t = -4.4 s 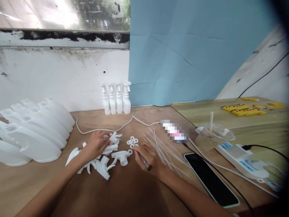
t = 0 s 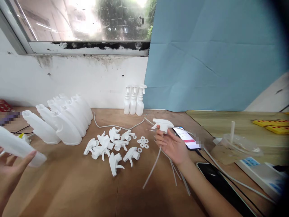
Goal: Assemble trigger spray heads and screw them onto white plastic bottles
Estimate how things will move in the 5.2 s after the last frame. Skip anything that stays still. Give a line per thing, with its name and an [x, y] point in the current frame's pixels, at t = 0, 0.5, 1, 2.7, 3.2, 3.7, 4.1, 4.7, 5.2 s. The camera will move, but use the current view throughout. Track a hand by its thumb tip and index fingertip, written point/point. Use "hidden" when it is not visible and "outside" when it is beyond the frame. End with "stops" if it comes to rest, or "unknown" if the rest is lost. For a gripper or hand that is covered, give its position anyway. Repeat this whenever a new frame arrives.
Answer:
metal tweezers: [158, 132] [165, 134] [174, 133] hidden hidden [163, 149] [141, 160] [139, 165] [139, 165]
white plastic bottle: hidden [28, 135] [34, 138] stops
white trigger spray head: [163, 124] [157, 127] [163, 125] [115, 148] [117, 148] [114, 147] [114, 150] [114, 146] [114, 149]
thin translucent dip tube: [153, 168] [168, 172] [172, 164] hidden hidden hidden hidden hidden hidden
right hand: [165, 129]/[160, 127] [162, 131]/[165, 137] [164, 129]/[165, 132] unknown

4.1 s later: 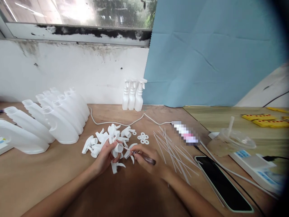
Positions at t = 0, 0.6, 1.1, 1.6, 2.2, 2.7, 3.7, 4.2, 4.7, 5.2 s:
metal tweezers: [145, 157] [143, 162] [143, 163] [143, 160] [140, 163] [144, 162] [159, 146] [165, 140] [164, 142] [163, 143]
white trigger spray head: [116, 148] [116, 144] [116, 147] [116, 147] [116, 147] [117, 151] [116, 140] [121, 146] stops
white trigger spray head: [127, 83] [127, 83] [127, 83] [127, 83] [127, 83] [127, 83] [127, 83] [127, 83] [127, 83] [121, 82]
left hand: [117, 141]/[120, 145] [119, 140]/[117, 139] [120, 143]/[118, 141] [120, 142]/[118, 142] [118, 142]/[119, 144] [121, 146]/[120, 145] [119, 143]/[118, 136] [117, 147]/[125, 139] [127, 108]/[128, 101] [122, 105]/[116, 101]
right hand: [135, 155]/[130, 151] [136, 157]/[129, 156] [137, 157]/[130, 160] [138, 153]/[130, 157] [133, 160]/[128, 155] [134, 160]/[129, 162] [148, 142]/[146, 140] [155, 134]/[153, 137] [154, 136]/[152, 139] [153, 137]/[149, 140]

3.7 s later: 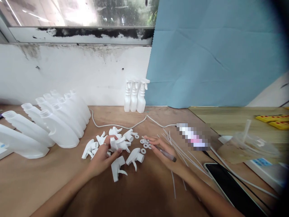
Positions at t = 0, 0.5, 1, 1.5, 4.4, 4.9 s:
metal tweezers: [163, 153] [171, 146] [169, 148] [168, 149] [197, 136] [195, 137]
white trigger spray head: [117, 145] [122, 151] stops
white trigger spray head: [129, 84] [129, 84] [129, 84] [122, 84] [187, 123] [180, 125]
left hand: [120, 149]/[119, 141] [118, 154]/[126, 145] [128, 111]/[130, 102] [124, 107]/[118, 103] unknown
right hand: [151, 148]/[149, 146] [159, 139]/[157, 143] [158, 141]/[155, 144] [157, 143]/[153, 145] [190, 129]/[184, 128] [184, 128]/[177, 132]

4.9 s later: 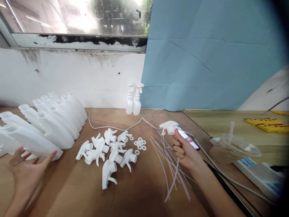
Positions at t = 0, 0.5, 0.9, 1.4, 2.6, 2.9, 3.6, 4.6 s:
metal tweezers: [184, 138] [172, 136] [145, 157] [151, 159] [146, 167] [140, 169] [152, 151] [161, 150]
white trigger spray head: [169, 127] [164, 127] [129, 141] [112, 149] [119, 158] [113, 156] [105, 138] hidden
thin translucent dip tube: [174, 176] [171, 163] hidden hidden hidden hidden hidden hidden
right hand: [174, 130]/[169, 134] [164, 132]/[164, 132] [135, 149]/[131, 141] [142, 153]/[138, 153] [139, 161]/[134, 169] [132, 167]/[125, 166] [145, 148]/[139, 146] [153, 144]/[149, 148]

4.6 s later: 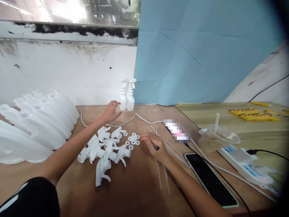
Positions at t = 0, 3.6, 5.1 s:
metal tweezers: [152, 144] [156, 136] [135, 163]
white trigger spray head: [124, 82] [148, 124] [113, 148]
right hand: [145, 139]/[141, 142] [146, 132]/[147, 132] [125, 155]/[124, 160]

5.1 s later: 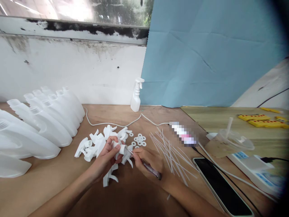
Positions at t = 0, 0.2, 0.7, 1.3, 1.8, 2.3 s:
metal tweezers: [147, 165] [152, 159] [151, 155] [147, 166] [160, 139] [170, 143]
white trigger spray head: [120, 148] [123, 154] [123, 155] [120, 151] [115, 144] hidden
left hand: [121, 145]/[118, 142] [123, 148]/[120, 147] [122, 148]/[121, 147] [120, 144]/[119, 143] [117, 146]/[118, 136] [128, 120]/[128, 114]
right hand: [136, 156]/[134, 161] [139, 151]/[138, 159] [141, 146]/[141, 156] [135, 162]/[127, 158] [152, 131]/[145, 134] [161, 133]/[154, 140]

